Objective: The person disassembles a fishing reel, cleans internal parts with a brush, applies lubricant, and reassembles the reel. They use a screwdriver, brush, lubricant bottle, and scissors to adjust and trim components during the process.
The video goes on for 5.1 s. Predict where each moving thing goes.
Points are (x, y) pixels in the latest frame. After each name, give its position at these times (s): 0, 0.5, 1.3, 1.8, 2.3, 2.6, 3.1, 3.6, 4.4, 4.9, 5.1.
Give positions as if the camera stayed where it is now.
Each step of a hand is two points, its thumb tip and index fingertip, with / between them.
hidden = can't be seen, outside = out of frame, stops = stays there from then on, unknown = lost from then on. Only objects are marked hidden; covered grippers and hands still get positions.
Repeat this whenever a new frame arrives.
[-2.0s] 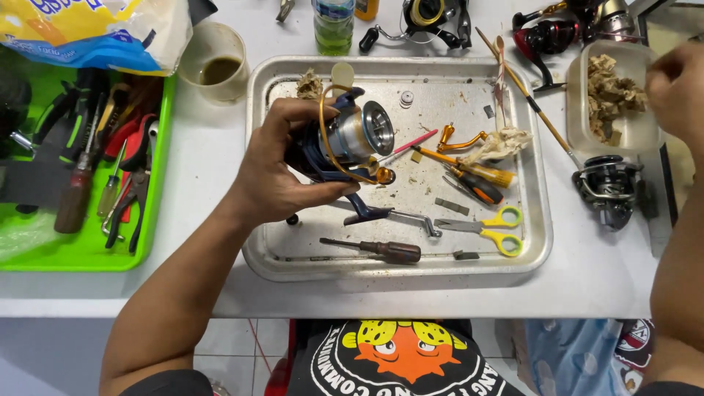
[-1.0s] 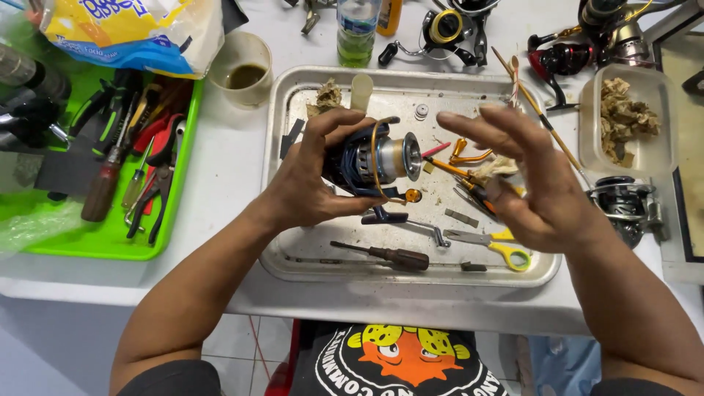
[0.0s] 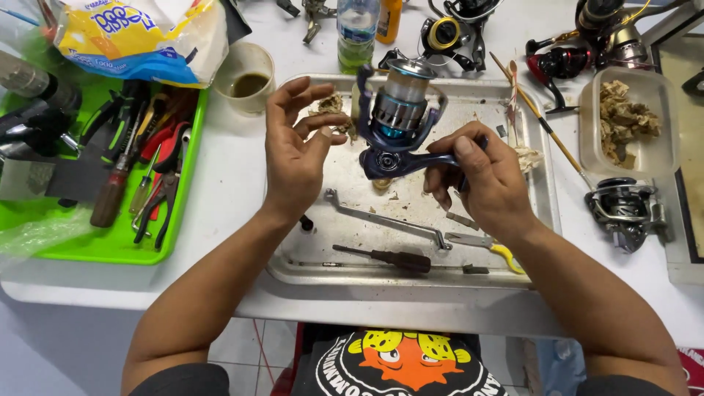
blue spinning reel with gold bail: (396, 121) (386, 127) (381, 144) (338, 123) (336, 125) (337, 125) (341, 129) (363, 147) (371, 156) stops
small silver washer: (422, 111) (422, 111) (422, 111) (422, 111) (422, 111) (417, 106) (418, 105) (419, 103) (378, 134) (383, 138) (390, 141)
left hand: (328, 127)/(308, 81) (355, 161)/(359, 109) (337, 145)/(350, 99) (358, 159)/(340, 107) (355, 163)/(332, 98) (357, 162)/(332, 99) (362, 168)/(338, 98) (386, 187)/(358, 111) (395, 185)/(361, 122) (394, 190)/(370, 125) (393, 186)/(370, 127)
right hand: (461, 139)/(439, 149) (450, 146)/(424, 151) (448, 154)/(422, 161) (436, 158)/(418, 127) (422, 128)/(432, 101) (419, 125)/(430, 108) (421, 126)/(429, 108) (435, 125)/(436, 108) (405, 156)/(406, 132) (403, 164)/(402, 141) (400, 170)/(405, 148)

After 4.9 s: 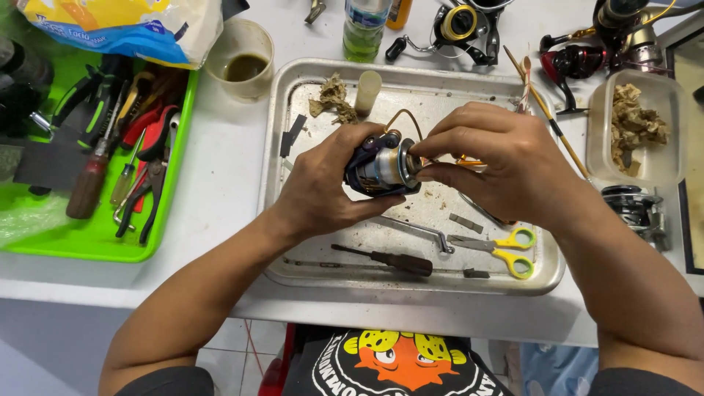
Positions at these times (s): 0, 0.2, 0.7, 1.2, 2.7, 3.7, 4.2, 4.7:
blue spinning reel with gold bail: (382, 165) (382, 167) (384, 182) stops
small silver washer: (414, 162) (418, 165) (425, 188) (424, 191) (423, 184) (427, 184) (425, 184) hidden
left hand: (403, 200)/(382, 130) (402, 195)/(382, 133) (404, 209)/(389, 146) (403, 223)/(389, 146) (405, 216)/(392, 143) (407, 204)/(390, 146) (407, 214)/(391, 141) (405, 214)/(389, 143)
right hand: (416, 175)/(417, 151) (413, 181)/(420, 158) (414, 203)/(430, 172) (438, 192)/(435, 175) (418, 206)/(426, 172) (415, 195)/(430, 169) (420, 183)/(425, 172) (417, 184)/(422, 174)

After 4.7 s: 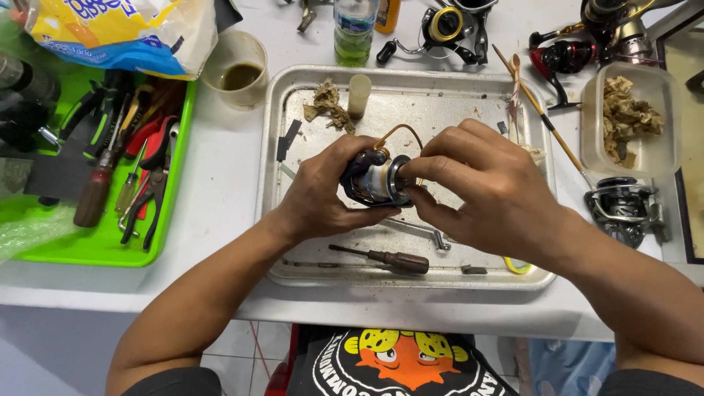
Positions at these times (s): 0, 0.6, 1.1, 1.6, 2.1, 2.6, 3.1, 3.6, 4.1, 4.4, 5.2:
blue spinning reel with gold bail: (376, 178) (369, 183) (369, 191) (359, 161) (327, 130) (343, 147) (364, 176) (369, 184) (371, 186) stops
black and orange screwdriver: hidden hidden hidden (487, 199) (487, 199) (486, 196) (514, 198) (452, 230) (444, 227) (444, 225) (462, 223)
left hand: (397, 211)/(377, 142) (388, 219)/(371, 148) (384, 227)/(374, 157) (376, 199)/(353, 124) (351, 172)/(321, 97) (364, 187)/(343, 118) (379, 211)/(368, 145) (382, 212)/(373, 152) (383, 210)/(376, 156) stops
right hand: (404, 180)/(408, 170) (390, 185)/(397, 172) (388, 197)/(397, 188) (488, 166)/(492, 158) (504, 169)/(513, 157) (482, 214)/(500, 198) (520, 222)/(527, 198) (456, 231)/(455, 208) (443, 227)/(442, 207) (444, 226)/(440, 207) (465, 222)/(461, 204)

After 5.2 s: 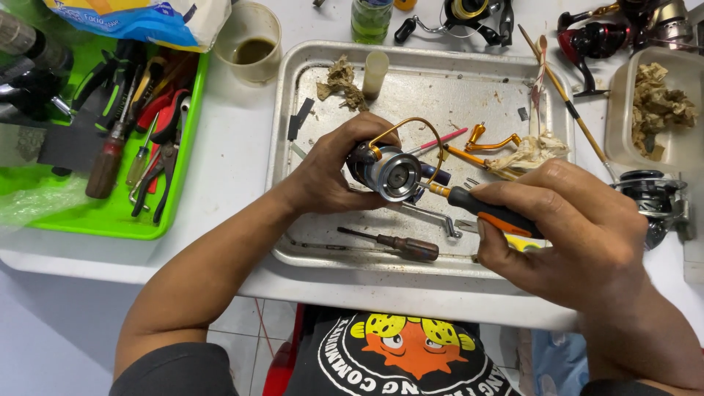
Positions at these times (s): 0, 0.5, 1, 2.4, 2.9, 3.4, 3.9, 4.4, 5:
blue spinning reel with gold bail: (386, 172) (387, 172) (391, 177) (392, 179) (394, 184) (393, 183) (389, 175) (372, 141) (374, 143)
black and orange screwdriver: (480, 207) (466, 211) (467, 216) (476, 216) (468, 209) (474, 208) (476, 212) (571, 126) (546, 153)
left hand: (395, 197)/(391, 140) (395, 198)/(393, 141) (396, 200)/(395, 146) (397, 202)/(397, 149) (397, 208)/(399, 153) (397, 208)/(399, 153) (396, 203)/(396, 146) (387, 183)/(376, 113) (388, 184)/(377, 117)
right hand: (480, 208)/(478, 189) (465, 211)/(465, 193) (462, 217)/(462, 199) (471, 214)/(470, 196) (463, 211)/(462, 191) (465, 208)/(464, 189) (467, 213)/(466, 192) (568, 138)/(574, 110) (535, 162)/(543, 144)

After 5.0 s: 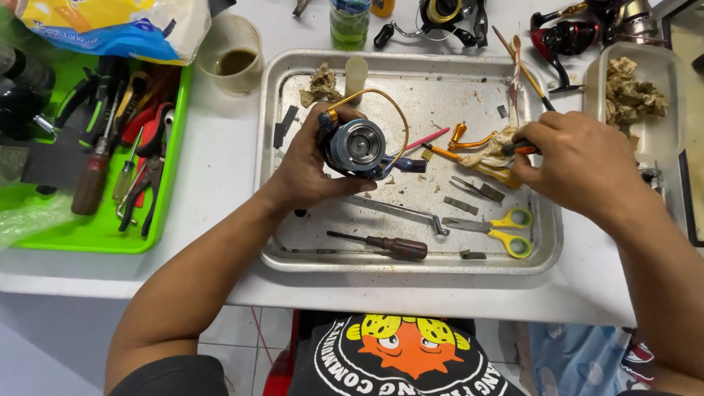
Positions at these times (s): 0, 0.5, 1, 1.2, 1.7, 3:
blue spinning reel with gold bail: (355, 146) (348, 134) (328, 120) (312, 104) (310, 114) (365, 147)
black and orange screwdriver: (521, 148) (575, 98) (462, 105) (461, 105) (452, 111) (452, 111)
black round drag knob: hidden hidden hidden (356, 143) hidden (413, 152)
left hand: (372, 186)/(357, 121) (367, 176)/(346, 107) (351, 161)/(329, 86) (339, 145)/(311, 73) (337, 155)/(300, 74) (380, 163)/(358, 119)
right hand: (514, 157)/(521, 139) (578, 108)/(580, 86) (470, 110)/(474, 94) (465, 107)/(476, 89) (361, 149)/(376, 130) (407, 166)/(410, 138)

